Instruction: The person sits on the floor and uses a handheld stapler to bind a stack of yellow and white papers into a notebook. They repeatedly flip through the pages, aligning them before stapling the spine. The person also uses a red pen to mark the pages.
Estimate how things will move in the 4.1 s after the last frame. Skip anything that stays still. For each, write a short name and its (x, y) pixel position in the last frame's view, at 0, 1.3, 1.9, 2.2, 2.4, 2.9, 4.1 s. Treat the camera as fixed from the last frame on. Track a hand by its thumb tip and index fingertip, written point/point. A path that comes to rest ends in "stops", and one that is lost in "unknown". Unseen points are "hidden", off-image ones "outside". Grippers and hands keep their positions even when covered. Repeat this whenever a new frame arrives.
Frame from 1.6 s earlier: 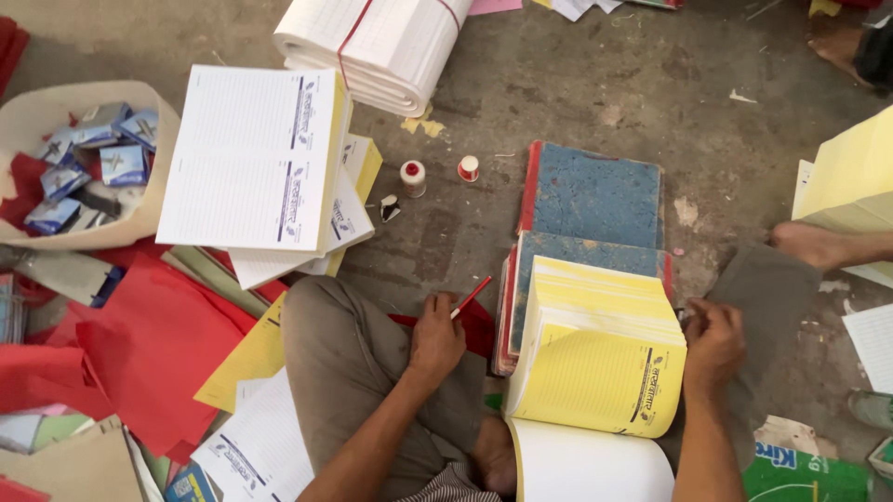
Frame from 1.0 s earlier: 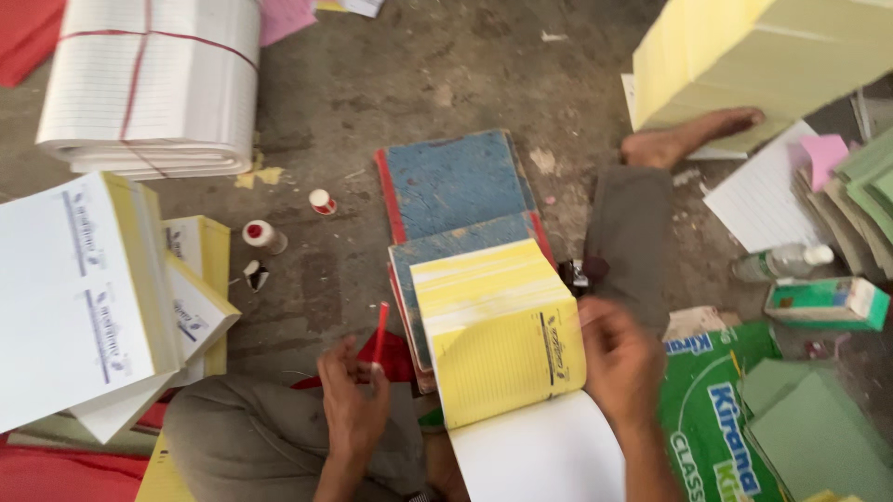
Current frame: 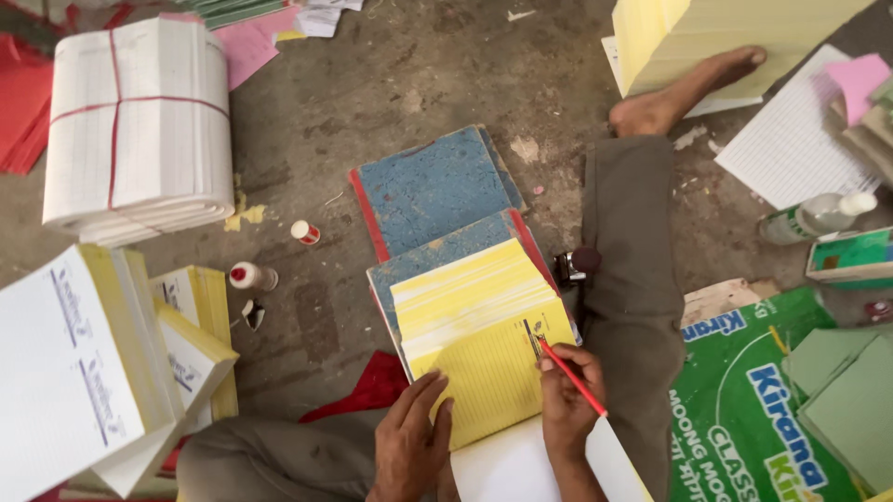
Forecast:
red pen: (572, 376) (554, 382) stops
left hand: (446, 405)/(441, 382) (431, 405)/(432, 380) (428, 406)/(431, 380) (428, 408)/(432, 384) (426, 410)/(432, 387) (430, 400)/(434, 386) (473, 454)/(472, 440)
right hand: (546, 361)/(555, 353) (534, 360)/(541, 355) stops

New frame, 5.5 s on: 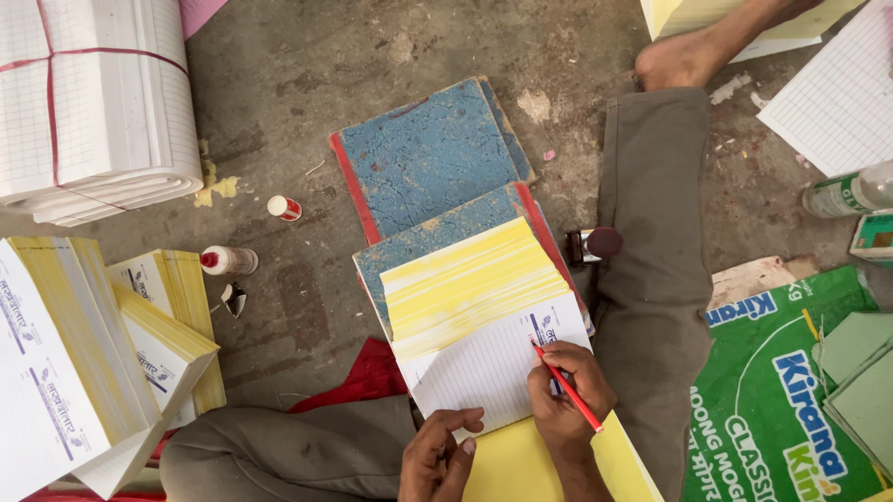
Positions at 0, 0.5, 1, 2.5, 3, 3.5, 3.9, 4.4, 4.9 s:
red pen: (567, 386) (583, 401) (571, 394) (556, 423) (546, 428) (435, 351) (375, 295) (369, 280) (354, 321)
stack of yellow and white printed pages: (494, 365) (496, 365) (498, 367) (441, 449) (440, 432) (504, 386) (493, 389) (521, 350) (509, 392)
left hand: (469, 443)/(476, 415) (470, 442)/(474, 415) (474, 442)/(477, 418) (437, 494)/(450, 447) (442, 499)/(451, 446) (409, 408)/(390, 363) (364, 346)/(348, 305) (342, 325)/(333, 310) (371, 387)/(363, 372)
right hand: (544, 359)/(551, 355) (553, 366)/(561, 361) (549, 366)/(556, 363) (502, 450)/(502, 436) (493, 462)/(494, 451) (456, 456)/(458, 414) (559, 388)/(561, 360) (488, 412)/(491, 381) (547, 416)/(544, 396)

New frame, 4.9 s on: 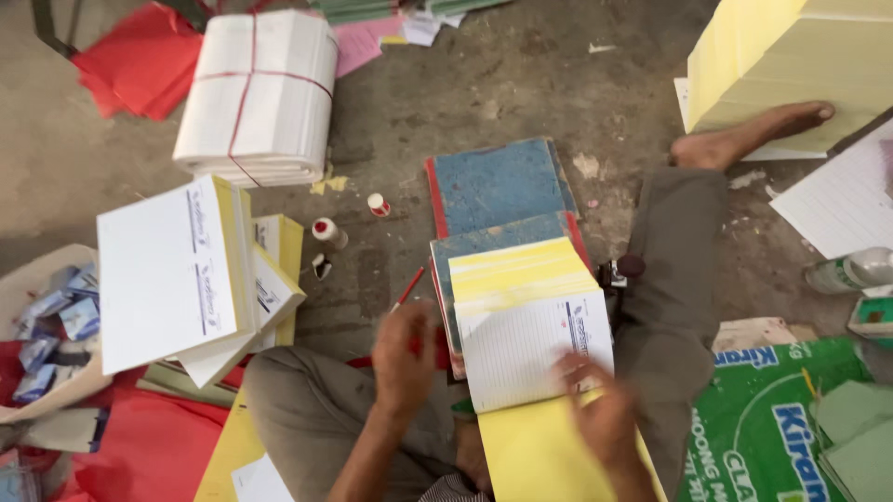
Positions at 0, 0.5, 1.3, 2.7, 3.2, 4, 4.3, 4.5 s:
metal numbering stamp with dark knob: (621, 271) (616, 266) (595, 309) (561, 312) (593, 309) (608, 292) (598, 307) (587, 307)
left hand: (425, 328)/(424, 312) (487, 369)/(477, 372) (462, 349)/(480, 332) (478, 350)/(492, 324) (511, 399)/(530, 382) (473, 351)/(486, 324) (506, 383)/(518, 366) (522, 429)/(538, 402)
right hand: (564, 373)/(564, 358) (612, 288)/(618, 258) (615, 307)/(613, 296) (564, 299)/(561, 286) (608, 293)/(609, 285) (628, 291)/(627, 281) (617, 291)/(616, 282) (599, 287)/(596, 278)

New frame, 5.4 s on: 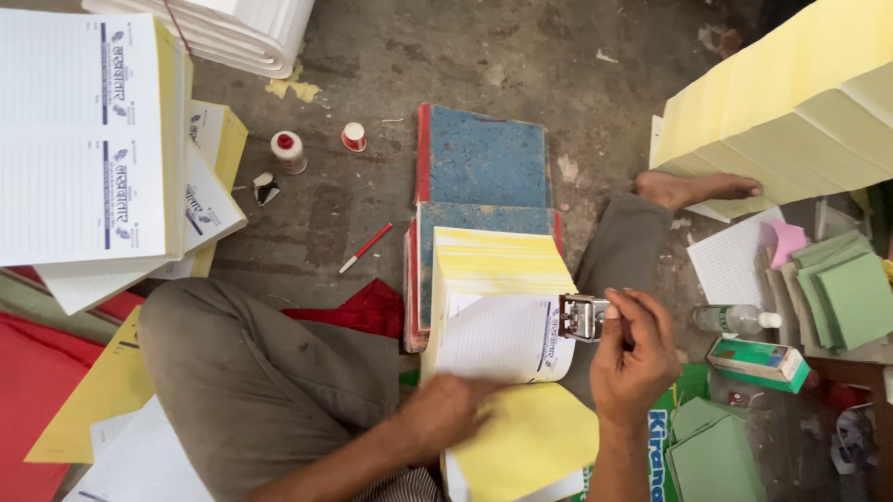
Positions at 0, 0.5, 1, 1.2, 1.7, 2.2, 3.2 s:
metal numbering stamp with dark knob: (590, 318) (594, 306) (579, 312) (554, 311) (552, 310) (597, 313) (590, 319)
left hand: (486, 392)/(507, 368) (451, 326)/(474, 305) (465, 338)/(478, 316) (450, 326)/(470, 305) (452, 325)/(473, 302) (457, 334)/(473, 311) (485, 370)/(496, 347)
right hand: (615, 299)/(615, 287) (620, 310)/(623, 295) (604, 299)/(603, 283) (576, 301)/(572, 285) (575, 298)/(572, 281) (626, 301)/(628, 289) (613, 304)/(614, 291)

